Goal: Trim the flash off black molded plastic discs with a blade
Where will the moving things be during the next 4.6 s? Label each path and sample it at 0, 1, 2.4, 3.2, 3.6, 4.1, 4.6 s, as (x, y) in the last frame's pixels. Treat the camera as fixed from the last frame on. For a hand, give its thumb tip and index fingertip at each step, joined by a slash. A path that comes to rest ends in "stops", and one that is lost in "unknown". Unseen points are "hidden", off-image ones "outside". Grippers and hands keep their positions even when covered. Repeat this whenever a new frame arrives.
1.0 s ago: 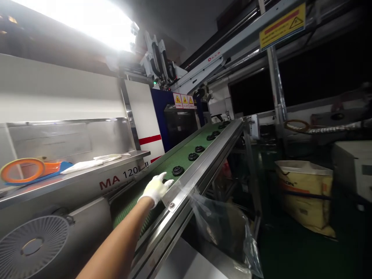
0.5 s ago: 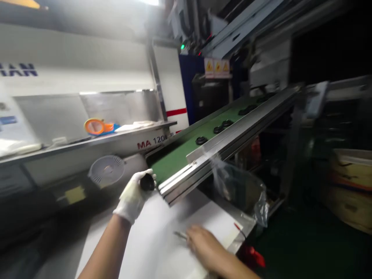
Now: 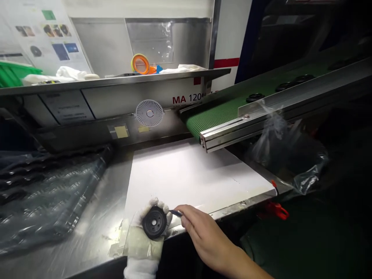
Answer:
black plastic disc: (155, 222) (165, 216) (161, 217) stops
small trimming blade: (177, 213) (178, 216) (175, 217) (174, 218) (168, 225) (172, 221) (169, 227)
left hand: (152, 205)/(153, 201) (162, 199)/(162, 194) (156, 200)/(160, 192) (158, 199)/(161, 193) (155, 197)/(155, 193) stops
right hand: (181, 218)/(175, 222) (179, 217)/(182, 229) (176, 219)/(178, 229) (176, 220)/(177, 228) (170, 226)/(171, 235) (175, 222)/(175, 229) (174, 225)/(174, 234)

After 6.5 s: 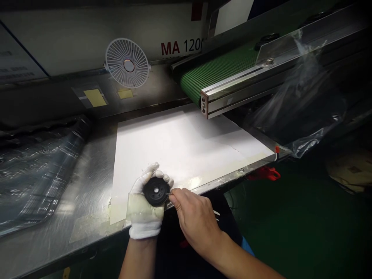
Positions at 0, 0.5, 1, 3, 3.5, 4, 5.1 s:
black plastic disc: (156, 191) (157, 191) (153, 189) hidden hidden (121, 148) (121, 148)
small trimming blade: (171, 193) (170, 196) (182, 196) hidden hidden hidden (168, 194)
black plastic disc: (267, 40) (267, 40) (267, 40) (267, 40) (278, 40) (153, 145) (155, 194)
left hand: (150, 173)/(154, 166) (150, 176)/(154, 167) (148, 174)/(149, 166) (156, 115)/(155, 109) (298, 24)/(288, 31) (151, 122)/(161, 123) (148, 178)/(153, 168)
right hand: (173, 195)/(173, 202) (172, 200)/(171, 205) (184, 201)/(183, 200) unknown

